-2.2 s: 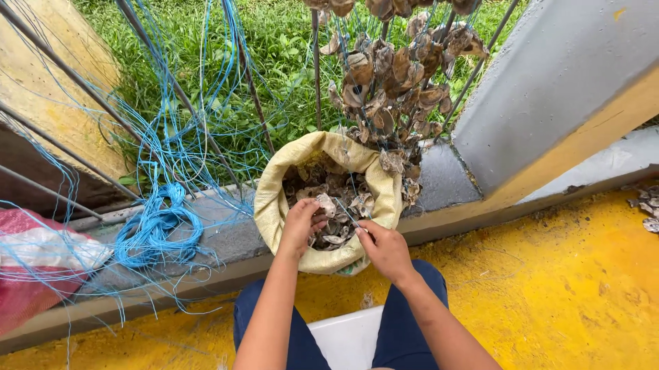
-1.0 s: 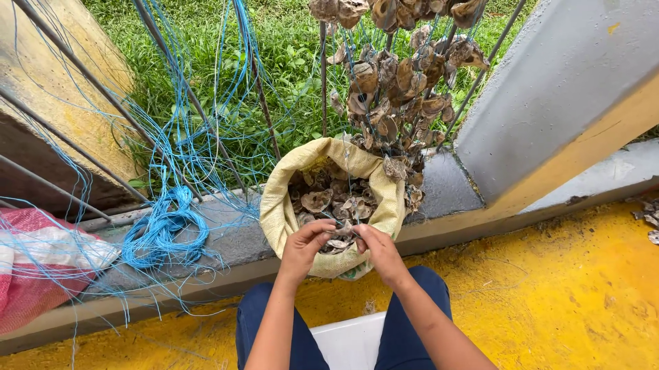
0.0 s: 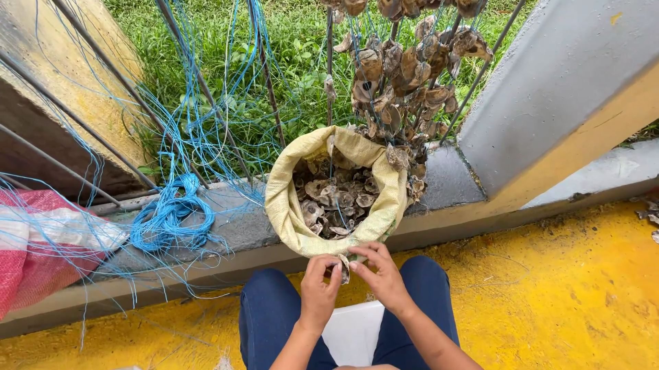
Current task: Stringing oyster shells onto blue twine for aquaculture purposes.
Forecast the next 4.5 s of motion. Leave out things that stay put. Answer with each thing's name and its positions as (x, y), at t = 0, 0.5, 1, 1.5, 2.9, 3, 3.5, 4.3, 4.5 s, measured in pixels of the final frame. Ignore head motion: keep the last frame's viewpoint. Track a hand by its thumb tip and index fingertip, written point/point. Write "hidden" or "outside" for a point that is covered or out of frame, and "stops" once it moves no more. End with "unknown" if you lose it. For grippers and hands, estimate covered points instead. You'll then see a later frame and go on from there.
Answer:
small oyster shell: (344, 268) (348, 272) (351, 273) (348, 259) (339, 266) (339, 268) (346, 276) (345, 273) (344, 286)
blue twine strung with shells: (334, 185) (351, 188) (345, 191) (340, 192) (334, 194) (334, 193) (338, 193) (343, 191) (335, 191)
left hand: (339, 267)/(338, 263) (336, 269)/(340, 271) (350, 257)/(351, 248) (349, 252)/(348, 249) (330, 263)/(342, 253) (330, 263)/(342, 254) (342, 273)/(346, 267) (337, 287)/(346, 277) (347, 281)/(348, 273)
right hand: (354, 266)/(350, 251) (360, 259)/(353, 247) (350, 280)/(349, 270) (358, 266)/(360, 259) (360, 295)/(360, 291) (360, 300)/(359, 297) (355, 312)/(354, 309) (359, 298)/(360, 295) (359, 260)/(356, 253)

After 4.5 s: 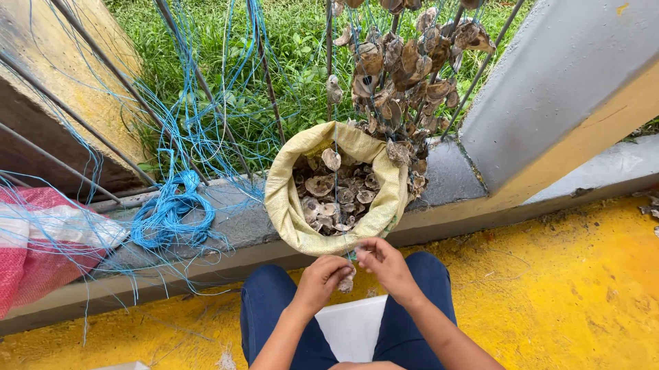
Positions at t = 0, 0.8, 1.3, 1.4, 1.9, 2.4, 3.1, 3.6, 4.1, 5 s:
small oyster shell: (346, 280) (351, 255) (351, 247) (349, 247) (345, 259) (351, 262) (356, 271) (350, 266) (352, 267) (459, 225)
blue twine strung with shells: (336, 185) (342, 183) (340, 182) (337, 182) (340, 184) (347, 184) (351, 187) (348, 186) (348, 186) (412, 169)
left hand: (349, 274)/(349, 267) (349, 244)/(351, 236) (347, 241)/(345, 237) (346, 240)/(345, 235) (344, 251)/(344, 246) (350, 264)/(350, 252) (350, 271)/(356, 257) (349, 274)/(347, 260) (356, 269)/(354, 263) (314, 160)/(314, 142)
right hand: (361, 254)/(358, 247) (356, 253)/(356, 245) (358, 241)/(356, 233) (356, 240)/(358, 235) (354, 257)/(351, 260) (359, 267)/(365, 280) (359, 280)/(368, 290) (353, 278)/(362, 286) (353, 283)/(359, 288) (460, 236)/(462, 238)

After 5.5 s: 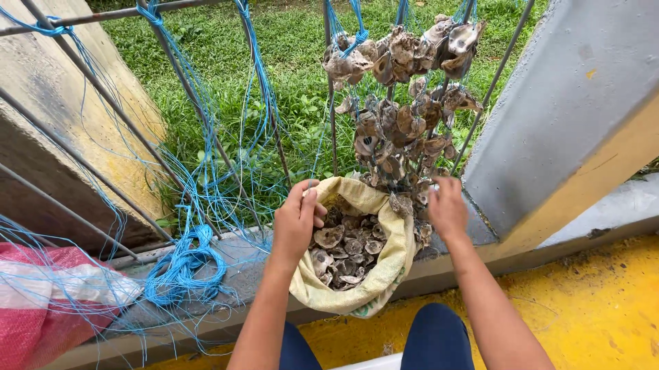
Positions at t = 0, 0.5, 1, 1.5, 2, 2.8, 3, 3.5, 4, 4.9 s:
length of blue twine: hidden hidden hidden (342, 217) (375, 171) (387, 183) (369, 197) (358, 229) (349, 245) (350, 249)
left hand: (314, 192)/(320, 186) (309, 205)/(320, 200) (323, 259)/(325, 252) (317, 257)/(314, 254) (306, 248)/(304, 246) (303, 235)/(306, 232) (325, 238)/(327, 234) (356, 252)/(361, 247) (322, 217)/(328, 213) (321, 217)/(324, 217)
right hand: (431, 190)/(435, 180) (353, 136)/(344, 117) (349, 235)/(336, 226) (350, 259)/(330, 239) (370, 234)/(364, 227) (412, 222)/(412, 209) (366, 236)/(365, 220) (361, 235)/(353, 236) (359, 250)/(358, 249) (360, 254)/(358, 255)

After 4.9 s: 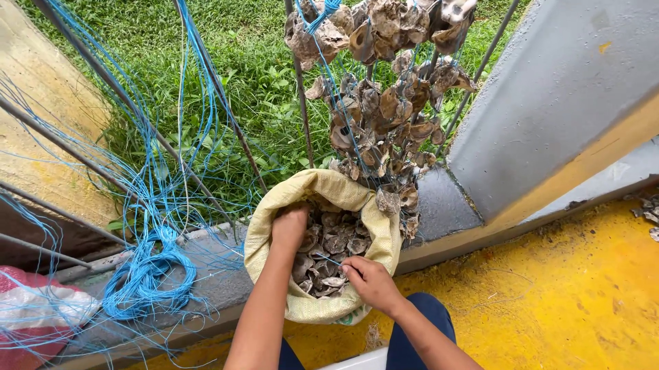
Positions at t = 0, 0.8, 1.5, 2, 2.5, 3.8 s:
large pale oyster shell: hidden hidden hidden hidden (320, 226) (308, 267)
length of blue twine: (334, 262) (332, 260) (331, 260) (333, 260) (344, 231) (324, 265)
left hand: (299, 217)/(302, 216) (274, 212)/(275, 214) (296, 205)/(301, 193) (295, 208)/(294, 192) (309, 225)/(300, 212) (287, 247)/(284, 245)
right hand: (345, 268)/(343, 267) (343, 267)/(340, 265) (343, 266)/(341, 264) (345, 266)/(342, 266) (352, 244)/(344, 245) (327, 270)/(328, 265)

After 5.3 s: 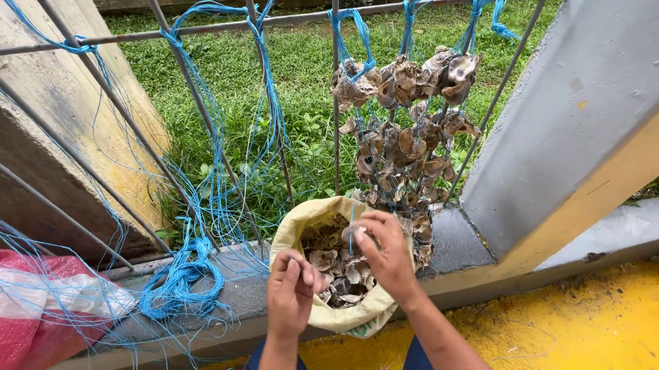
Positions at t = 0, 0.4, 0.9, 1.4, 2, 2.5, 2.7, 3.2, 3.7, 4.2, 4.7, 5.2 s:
large pale oyster shell: (356, 235) (386, 166) (314, 168) (324, 150) (351, 91) (355, 92) (356, 89) (348, 95) (348, 83) (349, 81) (343, 84) (341, 85)
length of blue twine: (350, 242) (360, 196) (284, 179) (299, 166) (315, 117) (324, 73) (323, 60) (348, 54) (349, 49) (350, 44) (353, 45) (386, 68)
left hand: (292, 264)/(300, 263) (297, 330)/(301, 331) (317, 193)/(307, 176) (295, 172)/(297, 168) (287, 150)/(290, 141) (324, 68)/(323, 66) (325, 60)/(329, 63) (348, 43)/(351, 40) (347, 53)/(349, 50) (346, 49)/(350, 45) (338, 42)/(344, 40) (335, 47)/(344, 41)
right hand: (361, 235)/(355, 227) (392, 167)/(389, 154) (319, 167)/(313, 158) (327, 148)/(320, 135) (352, 69)/(351, 70) (352, 69)/(353, 65) (353, 65)/(352, 65) (350, 64)/(350, 66) (356, 48)/(354, 37) (355, 45)/(358, 43) (349, 45)/(344, 37) (405, 72)/(394, 84)

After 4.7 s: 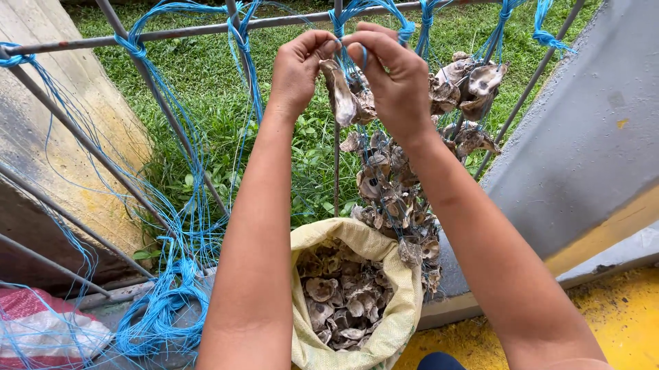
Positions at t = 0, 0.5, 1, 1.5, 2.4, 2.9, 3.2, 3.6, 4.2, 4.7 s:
large pale oyster shell: (339, 92) (337, 93) (331, 95) (337, 93) (337, 103) (360, 94) (362, 96) (358, 95) (361, 102) (364, 100)
length of blue twine: (352, 47) (395, 79) (414, 97) (462, 115) (424, 194) (379, 221) (378, 222) (372, 223) (360, 228) (364, 226)
left hand: (332, 41)/(339, 38) (328, 47)/(339, 40) (320, 47)/(333, 40) (332, 42)/(344, 37) (325, 65)/(326, 68) (342, 60)/(350, 60) (348, 59)/(354, 67) (344, 59)/(349, 67) (346, 66)/(349, 76) (349, 67)/(352, 68)
right hand: (348, 50)/(341, 39) (428, 95)/(410, 108) (512, 81)/(483, 80) (650, 128)/(596, 126) (559, 310)/(527, 316) outside outside outside outside (370, 369)/(366, 366)

